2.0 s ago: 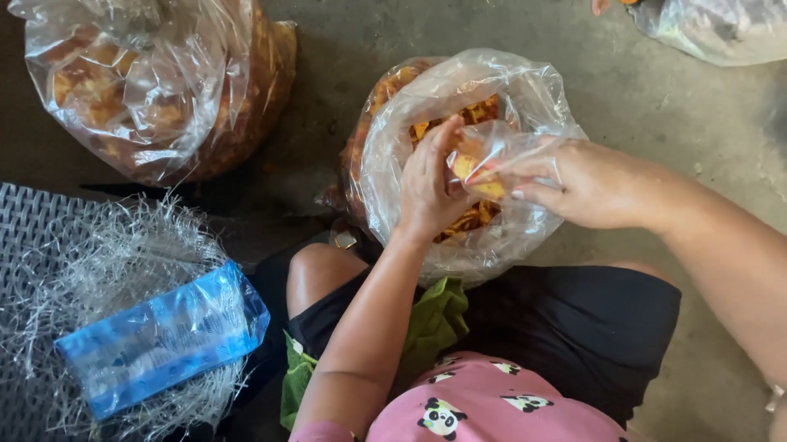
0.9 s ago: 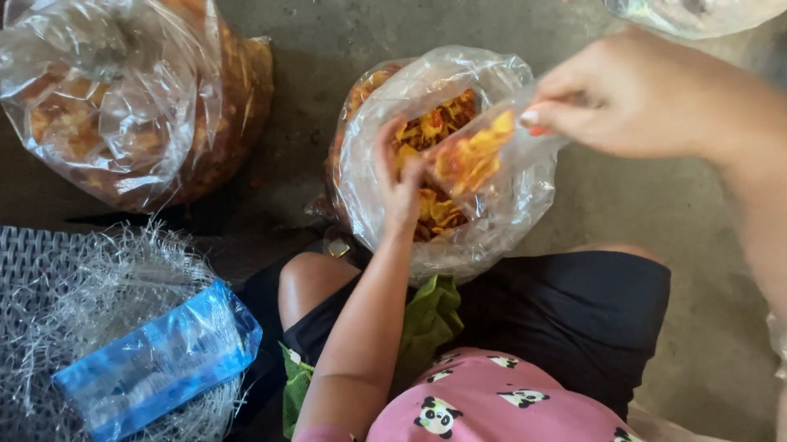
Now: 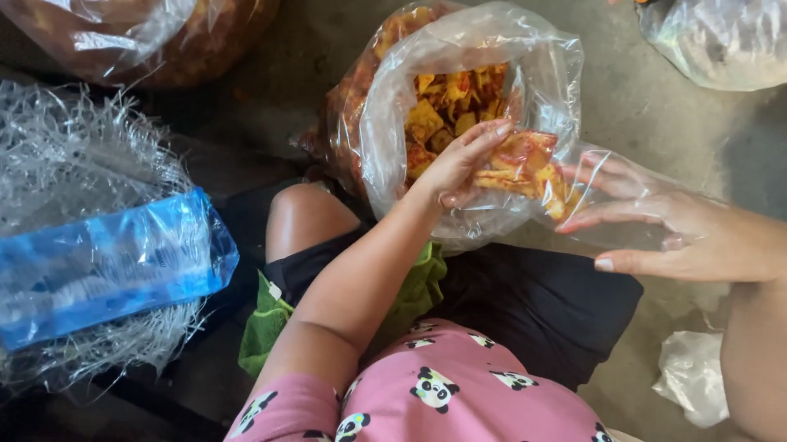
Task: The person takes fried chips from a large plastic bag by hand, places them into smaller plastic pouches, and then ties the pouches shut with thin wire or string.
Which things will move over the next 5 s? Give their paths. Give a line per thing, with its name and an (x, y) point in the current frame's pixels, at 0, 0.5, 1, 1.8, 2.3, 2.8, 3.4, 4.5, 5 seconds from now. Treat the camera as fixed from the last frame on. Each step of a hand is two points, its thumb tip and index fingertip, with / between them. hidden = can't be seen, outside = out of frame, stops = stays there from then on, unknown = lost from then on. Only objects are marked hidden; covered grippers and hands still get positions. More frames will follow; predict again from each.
small clear pouch of chips: (559, 182) (582, 168) (574, 164) (564, 155) (583, 148) (587, 149) (607, 174) (610, 184) (597, 179)
left hand: (504, 130)/(512, 125) (505, 155)/(501, 107) (507, 162)/(506, 102) (510, 152)/(512, 128) (509, 148)/(514, 123) (509, 146)/(516, 127) (513, 166)/(504, 120) (523, 187)/(537, 147) (525, 196)/(545, 153)
right hand: (602, 266)/(559, 236) (664, 220)/(628, 183) (640, 207)/(586, 199) (566, 190)/(568, 157) (720, 148)/(637, 134) (719, 171)/(673, 141) (670, 226)/(627, 201) (626, 197)/(586, 173) (611, 204)/(568, 192)

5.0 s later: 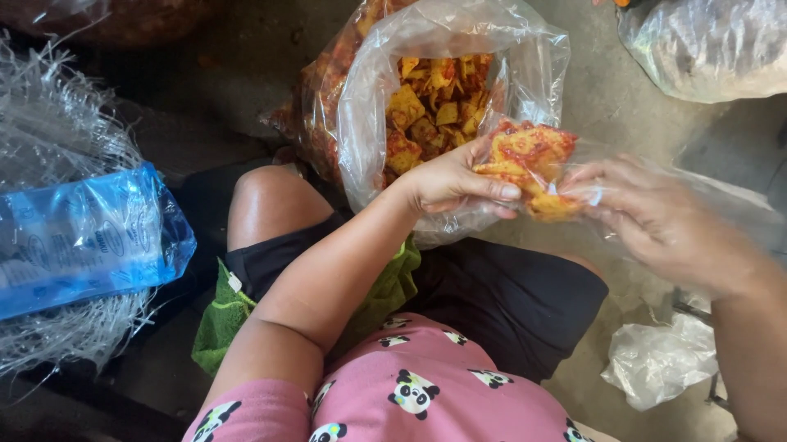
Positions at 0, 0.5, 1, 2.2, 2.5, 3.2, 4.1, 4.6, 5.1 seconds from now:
small clear pouch of chips: (584, 184) (605, 224) (602, 354) (606, 357) (586, 347) (598, 356) (624, 429) (674, 429) outside
left hand: (511, 196)/(533, 153) (550, 199)/(565, 178) (555, 358)/(608, 317) (562, 401)/(592, 304) (508, 360)/(583, 315) (529, 372)/(594, 336) (573, 409)/(588, 359) (582, 407)/(601, 349) outside/(628, 373)
right hand: (596, 210)/(554, 195) (576, 236)/(589, 217) (605, 368)/(590, 315) (617, 349)/(586, 320) (602, 360)/(576, 335) (668, 381)/(626, 336) outside/(622, 434) outside outside

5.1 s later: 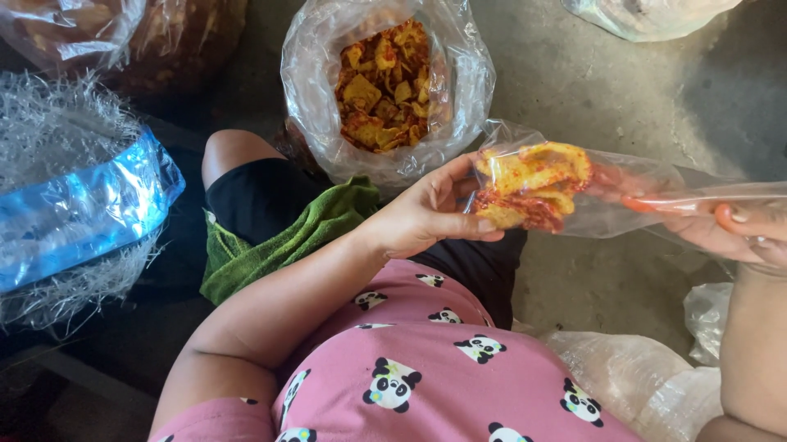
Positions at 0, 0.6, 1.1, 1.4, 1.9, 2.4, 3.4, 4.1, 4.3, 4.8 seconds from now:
small clear pouch of chips: (584, 193) (582, 199) (574, 203) (574, 211) (571, 222) (545, 200) (417, 87) (367, 28) (376, 50) (343, 70)
left hand: (493, 227)/(506, 159) (502, 223)/(506, 163) (489, 230)/(493, 161) (490, 220)/(499, 175) (507, 252)/(509, 184) (458, 187)/(477, 183) (353, 53)/(426, 89) (347, 19)/(375, 24) (326, 12)/(377, 21) (304, 15)/(330, 34)
right hand: (694, 217)/(613, 206) (690, 208)/(601, 204) (677, 192)/(584, 195) (668, 192)/(571, 199) (657, 203)/(558, 212) (632, 193)/(547, 203) (408, 102)/(387, 105) (377, 10)/(373, 22) (376, 32)/(371, 31) (428, 38)/(415, 34)

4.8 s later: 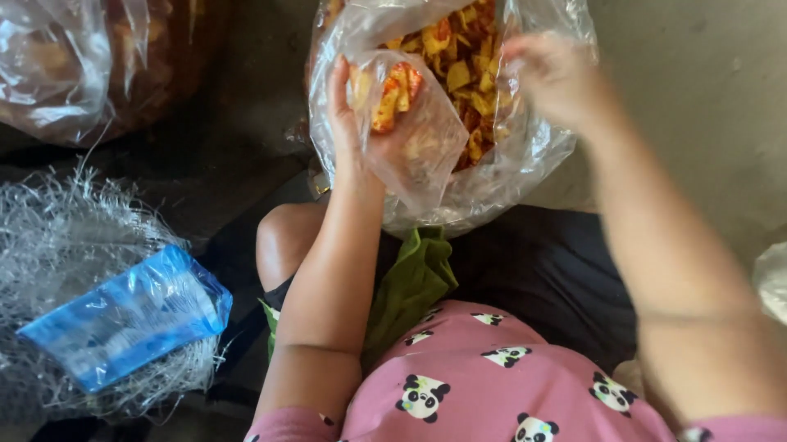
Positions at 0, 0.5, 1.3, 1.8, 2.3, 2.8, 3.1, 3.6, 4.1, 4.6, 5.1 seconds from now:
small clear pouch of chips: (400, 120) (392, 113) (429, 97) (421, 85) (443, 73) (426, 93) (445, 72) (445, 52) (479, 55) (516, 99) (516, 103)
chili-coated fried chips: hidden hidden (446, 124) (403, 98) (443, 83) (430, 156) (447, 148) (444, 144) (466, 137) (486, 168) (502, 172)
left hand: (343, 60)/(374, 55) (331, 54)/(362, 46) (363, 55)/(385, 51) (350, 53)/(370, 55) (418, 61)/(439, 53) (344, 35)/(402, 37) (396, 50)/(411, 47) (392, 49)/(426, 19) (421, 67)/(423, 6) (458, 118)/(451, 13) (465, 135)/(451, 24)
right hand: (526, 66)/(503, 52) (430, 126)/(424, 117) (472, 113)/(455, 94) (436, 117)/(412, 112) (434, 130)/(430, 116) (463, 174)/(418, 147) (475, 180)/(447, 140) (470, 159)/(447, 129) (487, 162)/(473, 145) (495, 179)/(492, 150) (500, 181)/(536, 122)

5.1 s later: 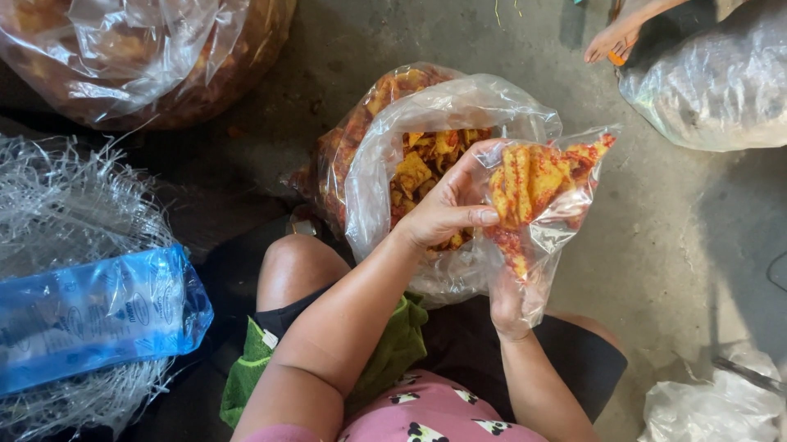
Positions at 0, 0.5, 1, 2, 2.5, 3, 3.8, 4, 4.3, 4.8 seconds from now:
small clear pouch of chips: (539, 206) (540, 203) (535, 202) (460, 180) (436, 174) (437, 174) (485, 183) (483, 169) (477, 168) (474, 163)
yellow fried chips: hidden hidden hidden hidden hidden hidden (527, 221) (524, 203) (506, 195) (491, 193)
left hand: (500, 218)/(506, 142) (508, 220)/(512, 142) (500, 207)/(505, 145) (419, 135)/(444, 129) (398, 127)/(432, 134) (402, 129)/(424, 137) (430, 130)/(468, 132) (427, 127)/(449, 116) (420, 124)/(455, 123) (442, 134)/(471, 138)
right hand: (511, 261)/(547, 224) (513, 256)/(532, 239) (513, 261)/(521, 245) (518, 265)/(496, 235) (421, 234)/(432, 199) (501, 218)/(489, 217) (524, 250)/(553, 226) (518, 229)/(548, 207) (502, 224)/(530, 204) (496, 228)/(505, 214)

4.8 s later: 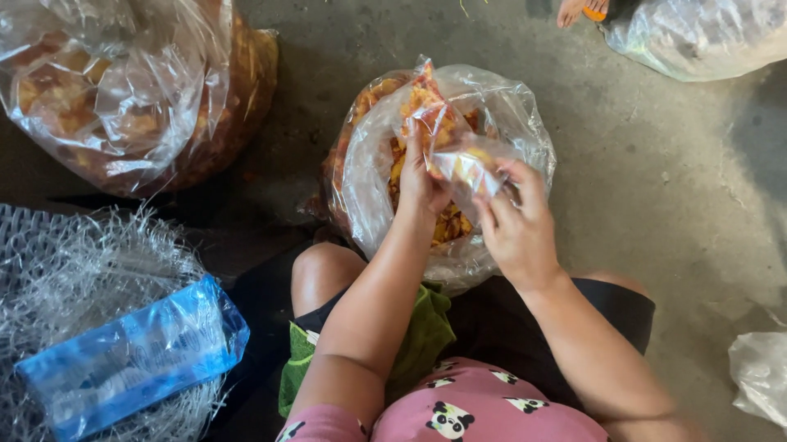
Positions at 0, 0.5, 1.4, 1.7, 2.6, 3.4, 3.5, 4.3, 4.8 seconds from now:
small clear pouch of chips: (449, 141) (447, 139) (453, 140) (438, 163) (426, 160) (443, 156) (441, 158) (449, 136) (451, 132)
yellow fried chips: (465, 162) (453, 159) (451, 152) (434, 154) (420, 148) (436, 147) (433, 149) hidden hidden
flat yellow fried chip: hidden hidden hidden hidden hidden (492, 123) (531, 141) (450, 150) (447, 134)
left hand: (416, 124)/(446, 121) (416, 130)/(450, 128) (416, 123)/(451, 121) (404, 125)/(445, 131) (394, 117)/(433, 118) (401, 120)/(448, 122) (399, 120)/(439, 125) (418, 117)/(457, 127) (432, 114)/(446, 120)
right hand: (478, 194)/(482, 178) (460, 197)/(461, 164) (473, 217)/(440, 181) (594, 193)/(558, 168) (454, 194)/(450, 194) (501, 129)/(512, 131) (569, 140)/(576, 151) (472, 148)/(465, 155) (451, 147)/(441, 135)

